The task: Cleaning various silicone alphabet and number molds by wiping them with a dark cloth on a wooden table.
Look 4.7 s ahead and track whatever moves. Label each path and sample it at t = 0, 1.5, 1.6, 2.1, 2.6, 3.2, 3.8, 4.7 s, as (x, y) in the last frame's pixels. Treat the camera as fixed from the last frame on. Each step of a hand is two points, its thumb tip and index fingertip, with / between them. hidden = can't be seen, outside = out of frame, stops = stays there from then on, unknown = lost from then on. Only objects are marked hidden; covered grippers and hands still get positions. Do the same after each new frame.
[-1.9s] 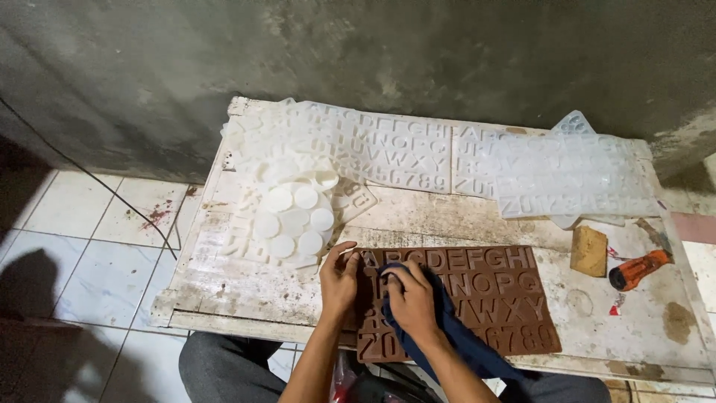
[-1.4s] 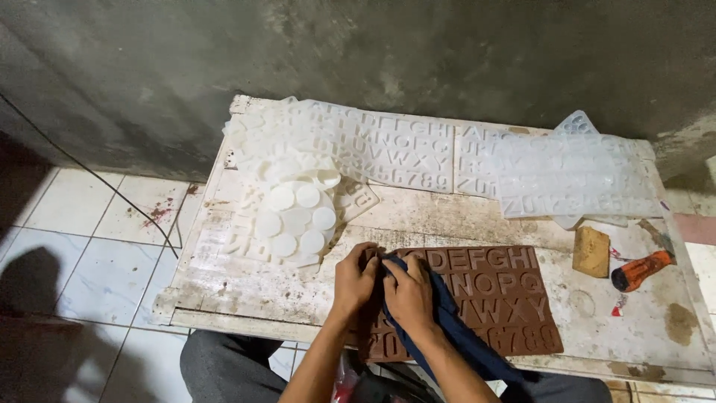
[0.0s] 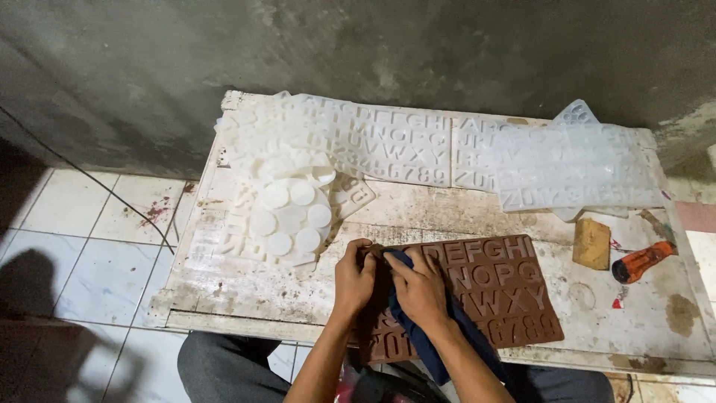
left hand: (369, 255)/(370, 244) (372, 261)/(367, 246) (372, 261)/(367, 246) (365, 257)/(363, 244) (355, 264)/(370, 242) (358, 255)/(370, 242) (351, 254)/(366, 245) (357, 257)/(367, 244)
right hand: (402, 271)/(387, 257) (411, 264)/(395, 256) (410, 265)/(393, 261) (410, 272)/(400, 248) (409, 270)/(409, 253) (377, 278)/(370, 256) (385, 277)/(376, 265) (380, 279)/(369, 269)

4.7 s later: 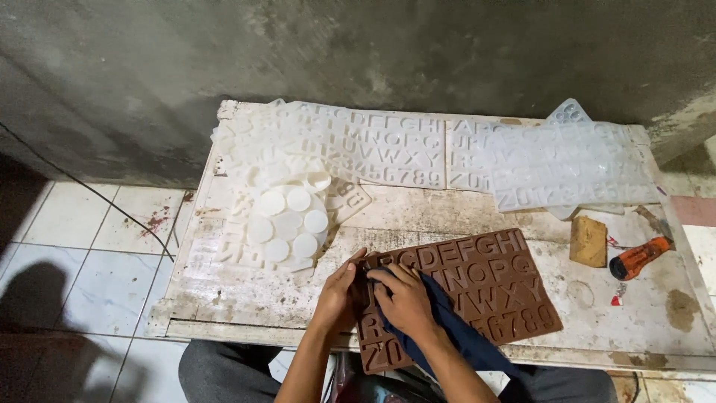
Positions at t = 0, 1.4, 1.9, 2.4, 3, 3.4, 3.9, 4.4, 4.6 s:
dark blue cloth: (445, 326) (447, 328) (439, 304) (437, 336) (427, 340) stops
left hand: (354, 262)/(364, 249) (347, 263)/(354, 244) (356, 317)/(352, 291) (371, 321)/(366, 267) (375, 312)/(366, 269) (411, 292)/(399, 247) (410, 294)/(400, 251) (408, 288)/(404, 255) (407, 288)/(402, 256)
right hand: (378, 284)/(367, 274) (391, 284)/(381, 286) (451, 267)/(446, 253) (362, 310)/(364, 287) (413, 281)/(414, 258) (411, 268)/(408, 254) (415, 270)/(413, 273) (416, 278)/(409, 264) (415, 277)/(407, 267)

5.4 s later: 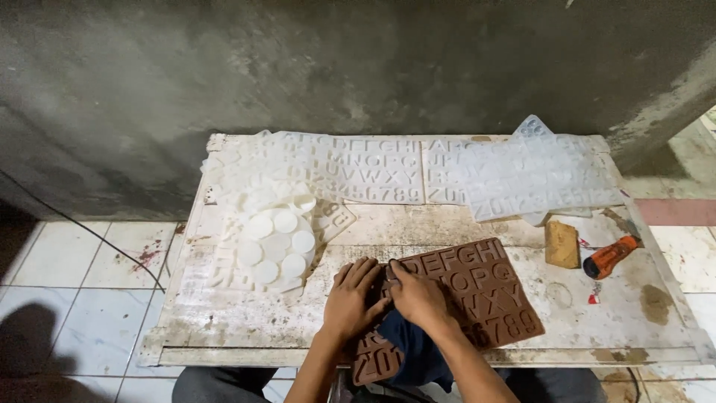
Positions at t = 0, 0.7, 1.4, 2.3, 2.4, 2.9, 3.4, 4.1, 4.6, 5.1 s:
dark blue cloth: (415, 347) (416, 348) (456, 348) (477, 333) (478, 332) (476, 331) (478, 337) (478, 337) (477, 338) (473, 341)
left hand: (390, 298)/(380, 264) (388, 296)/(377, 266) (403, 276)/(395, 265) (397, 270)/(396, 260) (395, 273)/(396, 261) (391, 275)/(388, 265) stops
right hand: (395, 283)/(393, 261) (405, 286)/(401, 267) (462, 365)/(479, 314) (412, 283)/(406, 261) (414, 280)/(411, 260) (417, 280)/(420, 268) (416, 293)/(406, 273) (416, 278)/(419, 260) (417, 279)/(414, 263) (418, 287)/(415, 285)

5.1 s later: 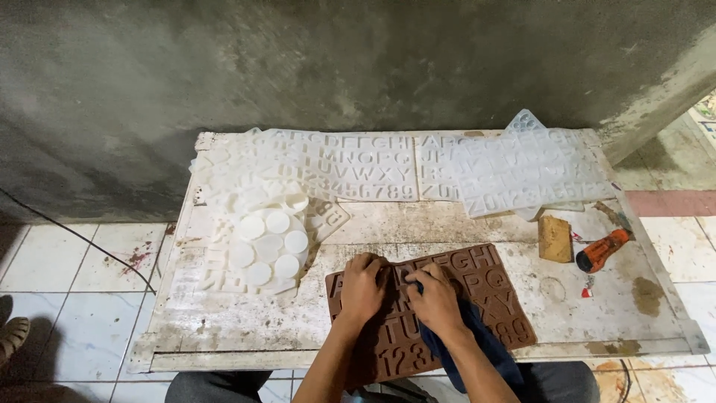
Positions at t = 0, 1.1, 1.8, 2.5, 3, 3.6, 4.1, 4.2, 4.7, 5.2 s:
dark blue cloth: (468, 337) (459, 343) (458, 341) (458, 343) (458, 345) (457, 346) (457, 348) (457, 346) (456, 349) (451, 356)
left hand: (386, 270)/(382, 266) (400, 278)/(386, 267) (391, 277)/(384, 266) (389, 273)/(384, 265) (391, 273)/(385, 265) (390, 274)/(385, 265) (390, 274)/(386, 264) (394, 279)/(391, 259) (410, 329)/(401, 291) (410, 333)/(402, 294)
right hand: (413, 285)/(409, 282) (425, 282)/(419, 274) (430, 266)/(424, 260) (432, 278)/(426, 268) (435, 284)/(429, 269) (434, 286)/(421, 277) (442, 283)/(435, 273) (438, 285)/(435, 267) (424, 284)/(421, 270) (417, 305)/(416, 285)

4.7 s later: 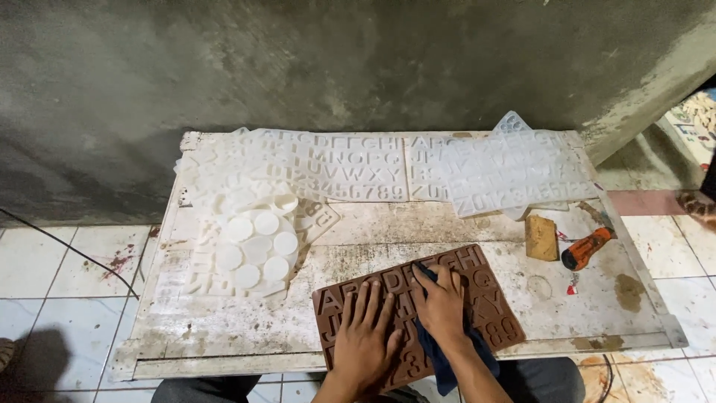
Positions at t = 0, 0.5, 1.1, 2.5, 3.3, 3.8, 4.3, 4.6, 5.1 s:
dark blue cloth: (447, 349) (443, 356) (451, 342) (457, 334) (465, 336) (456, 334) (449, 333) (452, 339) (449, 342)
left hand: (402, 330)/(393, 292) (402, 334)/(394, 295) (425, 294)/(395, 270) (427, 299)/(417, 262) stops
right hand: (415, 284)/(413, 270) (409, 305)/(408, 286) (430, 272)/(430, 255) (443, 262)/(441, 251) (454, 271)/(444, 260) (432, 263)/(442, 276) (433, 263)/(429, 251) (427, 280)/(424, 269) (434, 288)/(429, 272)

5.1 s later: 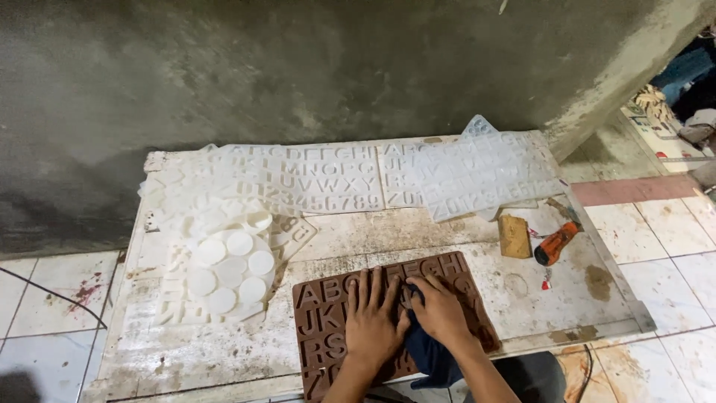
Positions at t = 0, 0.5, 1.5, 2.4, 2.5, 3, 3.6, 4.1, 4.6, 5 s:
left hand: (410, 311)/(396, 275) (409, 313)/(396, 277) (409, 310)/(396, 278) (408, 313)/(394, 279) (406, 314)/(393, 281) (371, 324)/(360, 292) (358, 332)/(349, 299) (359, 331)/(351, 300) (333, 329)/(335, 302) (332, 328)/(334, 305)
right hand: (414, 296)/(408, 281) (415, 296)/(413, 275) (427, 282)/(431, 262) (436, 279)/(430, 273) (440, 280)/(439, 267) (433, 285)/(433, 270) (430, 286)/(435, 279) (441, 290)/(435, 266) (428, 292)/(435, 274) (434, 293)/(439, 287)

